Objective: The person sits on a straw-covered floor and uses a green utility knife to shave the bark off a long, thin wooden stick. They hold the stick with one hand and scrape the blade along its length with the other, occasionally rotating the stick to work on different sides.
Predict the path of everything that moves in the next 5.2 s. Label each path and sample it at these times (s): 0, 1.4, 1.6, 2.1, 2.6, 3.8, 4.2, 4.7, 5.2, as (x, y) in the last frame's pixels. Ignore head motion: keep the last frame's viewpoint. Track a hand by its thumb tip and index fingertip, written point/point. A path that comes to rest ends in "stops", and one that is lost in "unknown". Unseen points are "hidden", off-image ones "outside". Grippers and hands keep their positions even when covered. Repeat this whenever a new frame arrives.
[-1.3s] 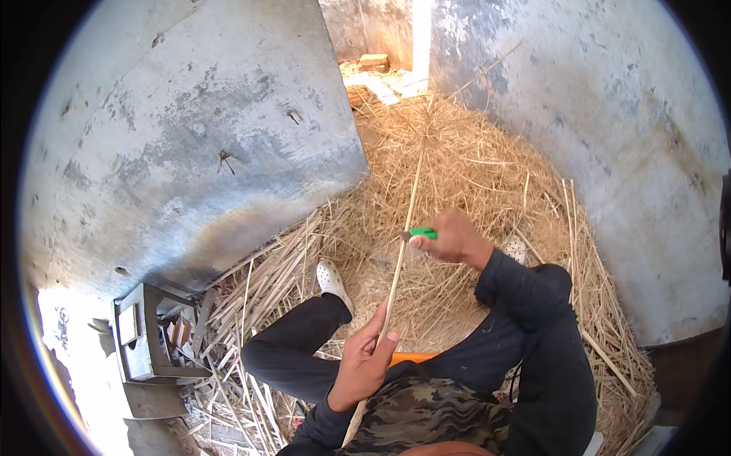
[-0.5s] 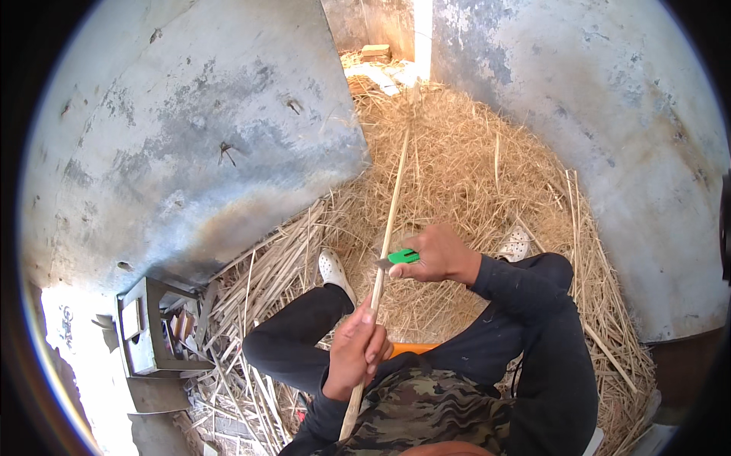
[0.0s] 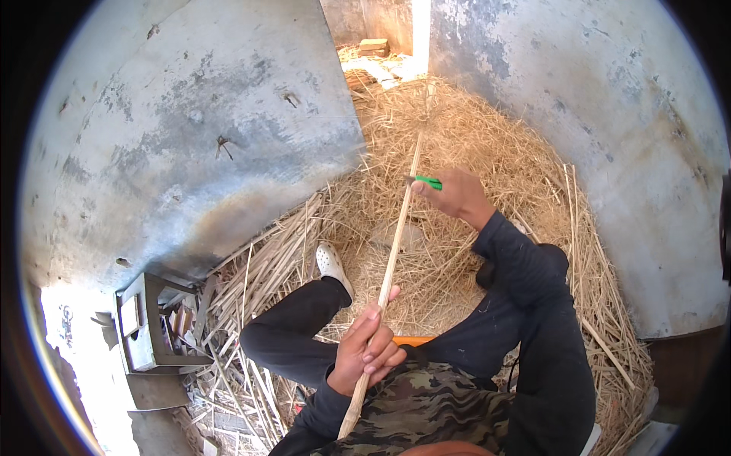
long thin wooden stick: (389, 274) (393, 249) (401, 252) (402, 257) (402, 254) (411, 258) (384, 257) (381, 268) (381, 261)
green utility knife: (429, 182) (450, 198) (436, 207) (435, 197) (435, 190) (458, 150) (413, 226) (411, 216) (413, 203)
left hand: (369, 310)/(391, 288) (385, 279)/(398, 268) (395, 278)/(408, 265) (400, 297)/(406, 279) (400, 313)/(392, 279) (398, 325)/(392, 299) (388, 278)/(383, 258) (384, 304)/(376, 279) (381, 308)/(373, 284)
right hand: (404, 210)/(412, 203) (437, 207)/(451, 207) (424, 213)/(443, 216) (420, 206)/(427, 207) (425, 189)/(448, 199) (445, 152)/(464, 158) (407, 226)/(435, 225) (398, 223)/(427, 229) (398, 208)/(423, 221)

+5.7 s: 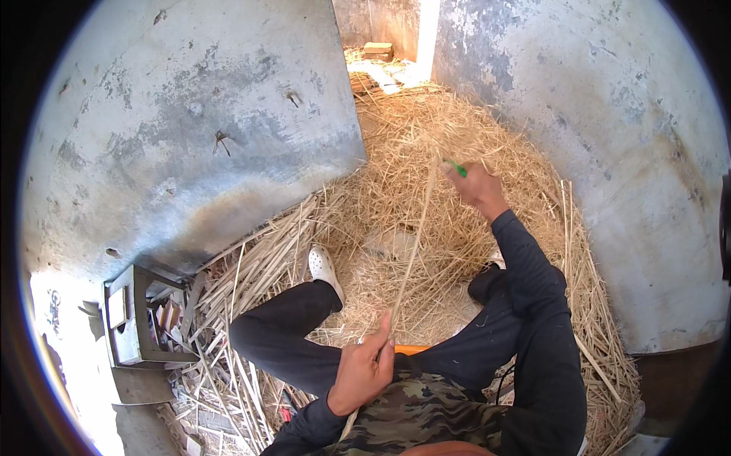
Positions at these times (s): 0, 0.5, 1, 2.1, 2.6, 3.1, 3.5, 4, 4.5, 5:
long thin wooden stick: (402, 291) (385, 281) (397, 285) (388, 282) (374, 278) (382, 275) (389, 277) (378, 271) (385, 285) (384, 292)
green utility knife: (459, 170) (411, 250) (438, 192) (415, 223) (404, 223) (418, 203) (434, 180) (407, 213) (422, 197) (421, 204)
left hand: (390, 342)/(387, 312) (381, 327)/(376, 301) (386, 337)/(381, 308) (384, 335)/(380, 305) (368, 332)/(364, 301) (374, 337)/(371, 304) (373, 342)/(370, 311) (369, 343)/(363, 310) (376, 354)/(368, 320) (378, 362)/(372, 328)
right hand: (444, 170)/(460, 178) (402, 252)/(425, 246) (418, 209)/(431, 212) (401, 227)/(428, 232) (388, 237)/(416, 232) (408, 209)/(431, 214) (409, 195)/(429, 208) (398, 204)/(425, 213) (404, 212)/(435, 219) (407, 207)/(433, 210)

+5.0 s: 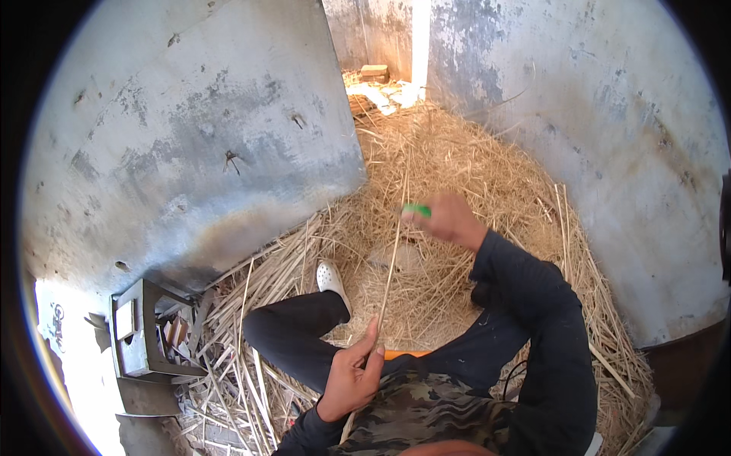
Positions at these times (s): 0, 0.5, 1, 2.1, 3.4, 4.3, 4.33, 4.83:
long thin wooden stick: (387, 287) (368, 275) (302, 217) (265, 204) (358, 149) stops
green utility knife: (418, 210) (464, 191) (562, 275) hidden hidden hidden hidden hidden
long machete with grey handle: hidden hidden hidden (523, 386) (580, 258) (406, 272) (406, 271) (413, 274)
left hand: (383, 353)/(377, 322) (367, 302)/(368, 284) (304, 219)/(292, 222) (267, 216)/(257, 210) (369, 160)/(367, 163) (362, 164)/(361, 168) (362, 164)/(361, 168) (363, 159)/(363, 161)
right hand: (406, 211)/(430, 216) (448, 185)/(473, 208) (550, 272)/(553, 280) (489, 389)/(491, 398) (551, 308)/(553, 316) (399, 293)/(401, 297) (397, 292)/(400, 297) (405, 306)/(411, 309)

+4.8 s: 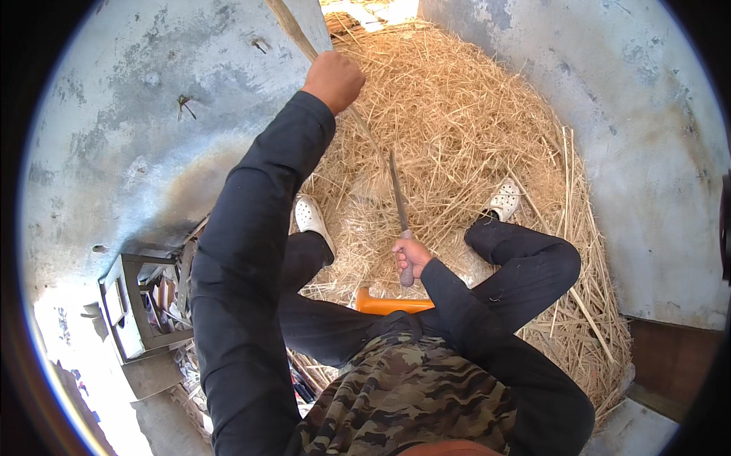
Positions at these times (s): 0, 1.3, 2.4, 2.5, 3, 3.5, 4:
long thin wooden stick: (330, 80) (363, 68) (347, 79) (345, 79) (339, 72) (330, 75) (336, 73)
long machete with grey handle: (402, 217) (399, 186) (417, 212) (422, 198) (398, 215) (398, 195) (414, 158)
left hand: (340, 87)/(340, 90) (378, 74)/(370, 80) (358, 89)/(350, 94) (354, 93)/(344, 99) (355, 83)/(350, 88) (338, 83)/(340, 83) (342, 84)/(346, 83)
right hand: (393, 253)/(400, 257) (394, 239)/(396, 245) (398, 258)/(402, 261) (402, 252)/(407, 254) (398, 254)/(398, 258) (393, 238)/(395, 240) (394, 227)/(396, 231)

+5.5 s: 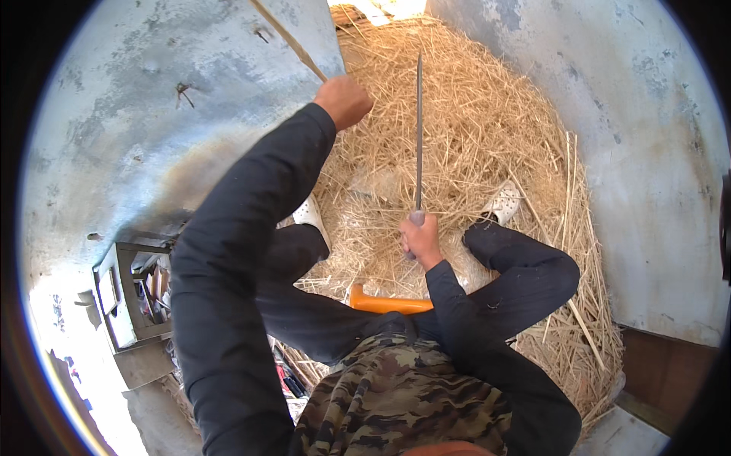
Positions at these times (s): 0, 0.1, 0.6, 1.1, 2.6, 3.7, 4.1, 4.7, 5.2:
long thin wooden stick: (338, 97) (343, 86) (331, 78) (347, 71) (339, 69) (333, 69) (345, 68) (339, 65) (353, 67)
long machete with grey handle: (419, 160) (428, 151) (406, 173) (389, 194) (389, 228) (401, 230) (398, 228) (394, 224) (400, 212)
left hand: (356, 106)/(347, 111) (355, 95)/(348, 100) (337, 90)/(337, 94) (361, 81)/(353, 85) (343, 81)/(345, 82) (341, 82)/(345, 80) (349, 76)/(354, 78) (342, 71)/(346, 71) (359, 67)/(360, 70)
right hand: (401, 224)/(406, 229) (409, 220)/(415, 224) (398, 229)/(401, 235) (389, 242)/(392, 250) (383, 257)/(387, 261) (397, 254)/(400, 258) (394, 253)/(394, 258) (388, 245)/(391, 250) (405, 236)/(411, 243)

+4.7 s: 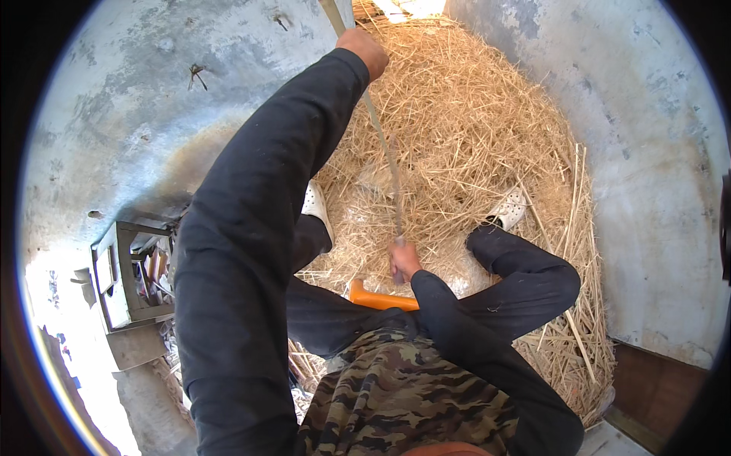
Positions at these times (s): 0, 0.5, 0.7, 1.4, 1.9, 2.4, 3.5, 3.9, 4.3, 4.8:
long thin wooden stick: (354, 59) (368, 62) (366, 65) (343, 65) (348, 73) (356, 75) (356, 74) (365, 81) (372, 86) (343, 83)
long machete with grey handle: (399, 221) (406, 209) (417, 184) (410, 172) (408, 219) (424, 169) (416, 163) (398, 206) (398, 222) (399, 225)
left hand: (357, 66)/(361, 66) (374, 63)/(375, 66) (370, 63)/(373, 64) (346, 74)/(349, 70) (358, 85)/(361, 83) (360, 84)/(364, 83) (364, 85)/(366, 86) (381, 85)/(374, 90) (382, 92)/(379, 97) (348, 100)/(350, 97)
right hand: (391, 242)/(394, 247) (409, 234)/(414, 241) (401, 230)/(407, 231) (393, 227)/(396, 235) (397, 247)/(400, 249) (400, 233)/(404, 234) (394, 222)/(395, 226) (386, 239)/(390, 242) (384, 244)/(385, 246) (391, 252)/(392, 256)

